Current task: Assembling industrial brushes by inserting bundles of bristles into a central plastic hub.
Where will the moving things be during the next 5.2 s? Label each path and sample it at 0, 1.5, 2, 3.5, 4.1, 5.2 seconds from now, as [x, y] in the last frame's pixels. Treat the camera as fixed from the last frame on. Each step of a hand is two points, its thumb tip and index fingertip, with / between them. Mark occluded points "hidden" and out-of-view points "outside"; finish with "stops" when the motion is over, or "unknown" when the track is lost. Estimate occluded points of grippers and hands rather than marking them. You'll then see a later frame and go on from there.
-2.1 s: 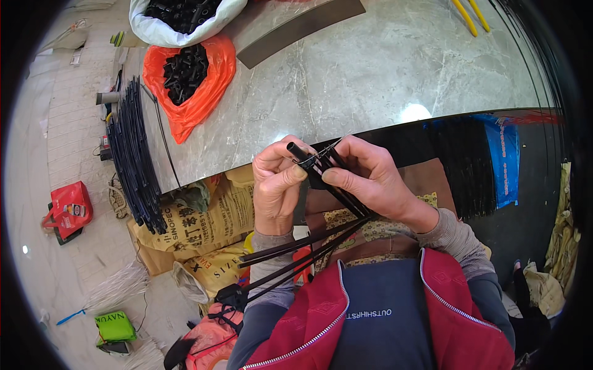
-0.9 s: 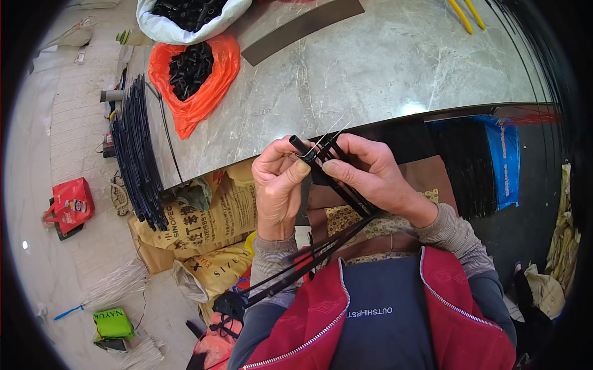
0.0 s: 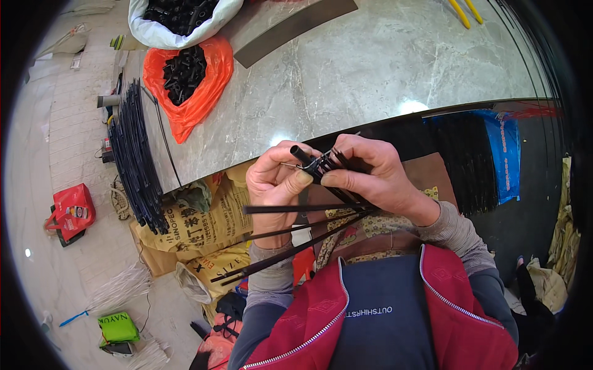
bundle of black rods wired to a hub: [345, 194] [347, 193] [344, 191] [353, 194] [353, 194] [362, 189]
left hand: [311, 176]/[304, 155] [305, 172]/[302, 156] [300, 168]/[294, 151] [307, 167]/[302, 152] [307, 169]/[302, 156] [339, 161]/[344, 119]
right hand: [328, 183]/[334, 173] [324, 173]/[327, 161] [324, 169]/[324, 162] [331, 174]/[332, 163] [331, 174]/[334, 165] [362, 174]/[355, 162]

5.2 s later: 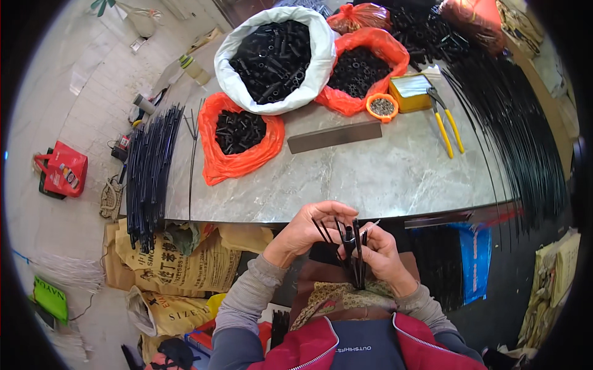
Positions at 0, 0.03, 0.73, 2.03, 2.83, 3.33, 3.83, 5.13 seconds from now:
bundle of black rods wired to a hub: [355, 259] [356, 259] [348, 252] [347, 254] [343, 254] [350, 252] [348, 250] [353, 261]
black plastic stepped sleeve: hidden hidden hidden [321, 196] [343, 194] [350, 194] [351, 200] [359, 204]
left hand: [344, 237]/[354, 211] [344, 237]/[354, 212] [267, 95]/[269, 85] [327, 198]/[330, 177] [335, 212]/[344, 177] [347, 213]/[356, 187] [345, 220]/[352, 195] [357, 214]/[367, 200]
right hand: [357, 249]/[353, 241] [356, 248]/[354, 241] [347, 239]/[343, 234] [347, 235]/[343, 231] [349, 236]/[347, 228] [359, 233]/[354, 227] [361, 236]/[351, 228] [372, 237]/[358, 227]

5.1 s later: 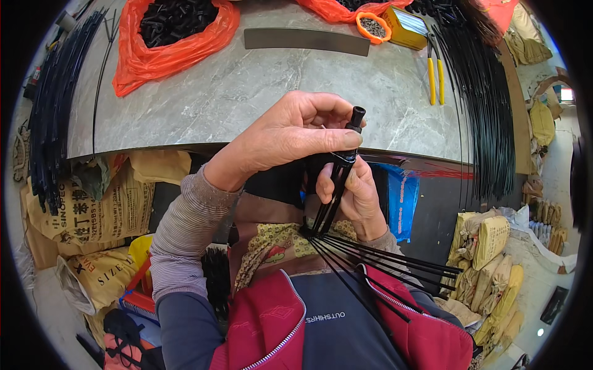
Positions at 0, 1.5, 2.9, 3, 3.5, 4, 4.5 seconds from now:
bundle of black rods wired to a hub: [331, 203] [351, 204] [358, 205] stops
black plastic stepped sleeve: [353, 128] [398, 141] [388, 136] [387, 136] [384, 138] [376, 136] [363, 140]
left hand: [353, 142]/[362, 125] [368, 116]/[369, 121] [387, 152]/[402, 116] [382, 154]/[401, 130] [366, 171]/[395, 149] [364, 168]/[391, 127] [351, 169]/[374, 134]
right hand: [355, 173]/[328, 157] [387, 168]/[369, 165] [386, 177]/[354, 157] [385, 177]/[356, 162] [384, 177]/[354, 166] [380, 175]/[348, 161] [347, 184]/[343, 153]

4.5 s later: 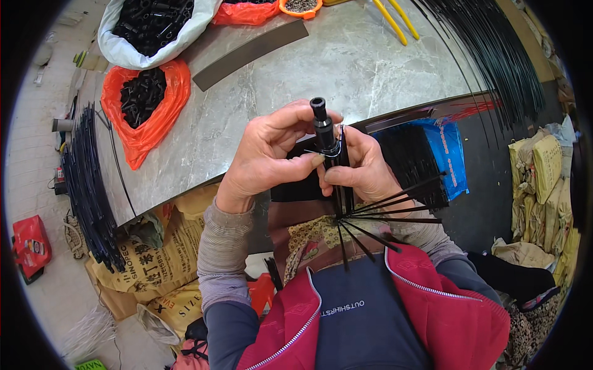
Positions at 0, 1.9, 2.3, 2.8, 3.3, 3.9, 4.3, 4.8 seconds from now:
bundle of black rods wired to a hub: [343, 196] [339, 196] [333, 199] [316, 212] [308, 213] [305, 209] [303, 208] [296, 211]
black plastic stepped sleeve: [323, 125] [344, 121] [318, 133] [251, 167] [240, 173] [239, 170] [238, 168] [227, 185]
left hand: [318, 160]/[328, 116] [334, 162]/[345, 128] [314, 176]/[319, 144] [271, 196]/[261, 163] [260, 199]/[245, 164] [260, 193]/[248, 164] [257, 195]/[249, 164] [253, 206]/[241, 177]
right hand: [324, 175]/[317, 144] [337, 171]/[324, 136] [318, 178]/[312, 152] [276, 200]/[269, 180] [273, 202]/[264, 186] [266, 193]/[263, 183] [268, 196]/[264, 186] [265, 198]/[263, 195]

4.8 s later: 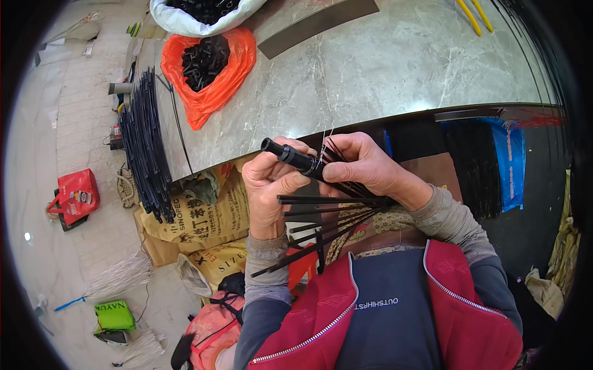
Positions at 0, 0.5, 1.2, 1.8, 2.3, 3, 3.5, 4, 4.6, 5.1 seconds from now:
bundle of black rods wired to a hub: [352, 191] [353, 190] [349, 192] [349, 193] [349, 192] [375, 181] [351, 196] [343, 195] [345, 186] [342, 183]
black plastic stepped sleeve: [287, 154] [285, 164] [281, 173] [281, 174] [282, 173] [329, 129] [311, 134] [303, 143] [292, 138] [290, 133]
right hand: [323, 173]/[322, 169] [322, 176]/[324, 175] [326, 173]/[322, 176] [324, 184]/[322, 175] [327, 181]/[323, 168] [365, 153]/[356, 151] [345, 165]/[350, 157] [342, 177]/[344, 163] [338, 168]/[344, 158] [335, 162]/[338, 159]

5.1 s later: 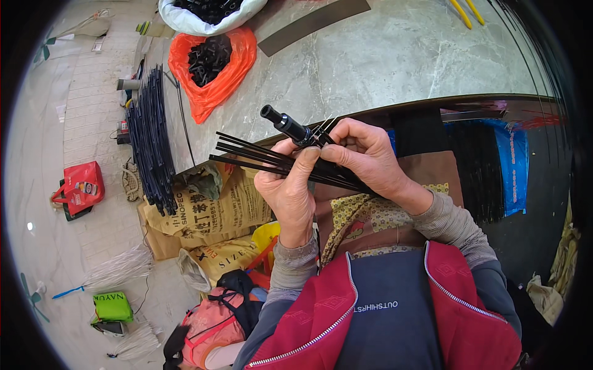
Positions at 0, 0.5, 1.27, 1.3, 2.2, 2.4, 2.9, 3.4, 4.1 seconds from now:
bundle of black rods wired to a hub: [334, 172] [328, 171] [320, 173] [320, 172] [323, 167] [320, 172] [319, 171] [318, 168] [312, 169]
black plastic stepped sleeve: [284, 123] [278, 125] [268, 133] [268, 134] [270, 131] [266, 129] [267, 128] [266, 128] [262, 128]
left hand: [312, 149]/[299, 135] [308, 151]/[293, 137] [300, 153]/[285, 139] [300, 152]/[285, 139] [302, 151]/[286, 136] [299, 149]/[285, 135] [297, 148]/[282, 135] stops
right hand: [327, 152]/[330, 149] [322, 152]/[324, 152] [316, 155]/[320, 150] [317, 155]/[319, 150] [311, 133]/[309, 135] [317, 156]/[317, 149] [317, 155]/[322, 151] [314, 155]/[319, 151] [309, 153]/[316, 148]

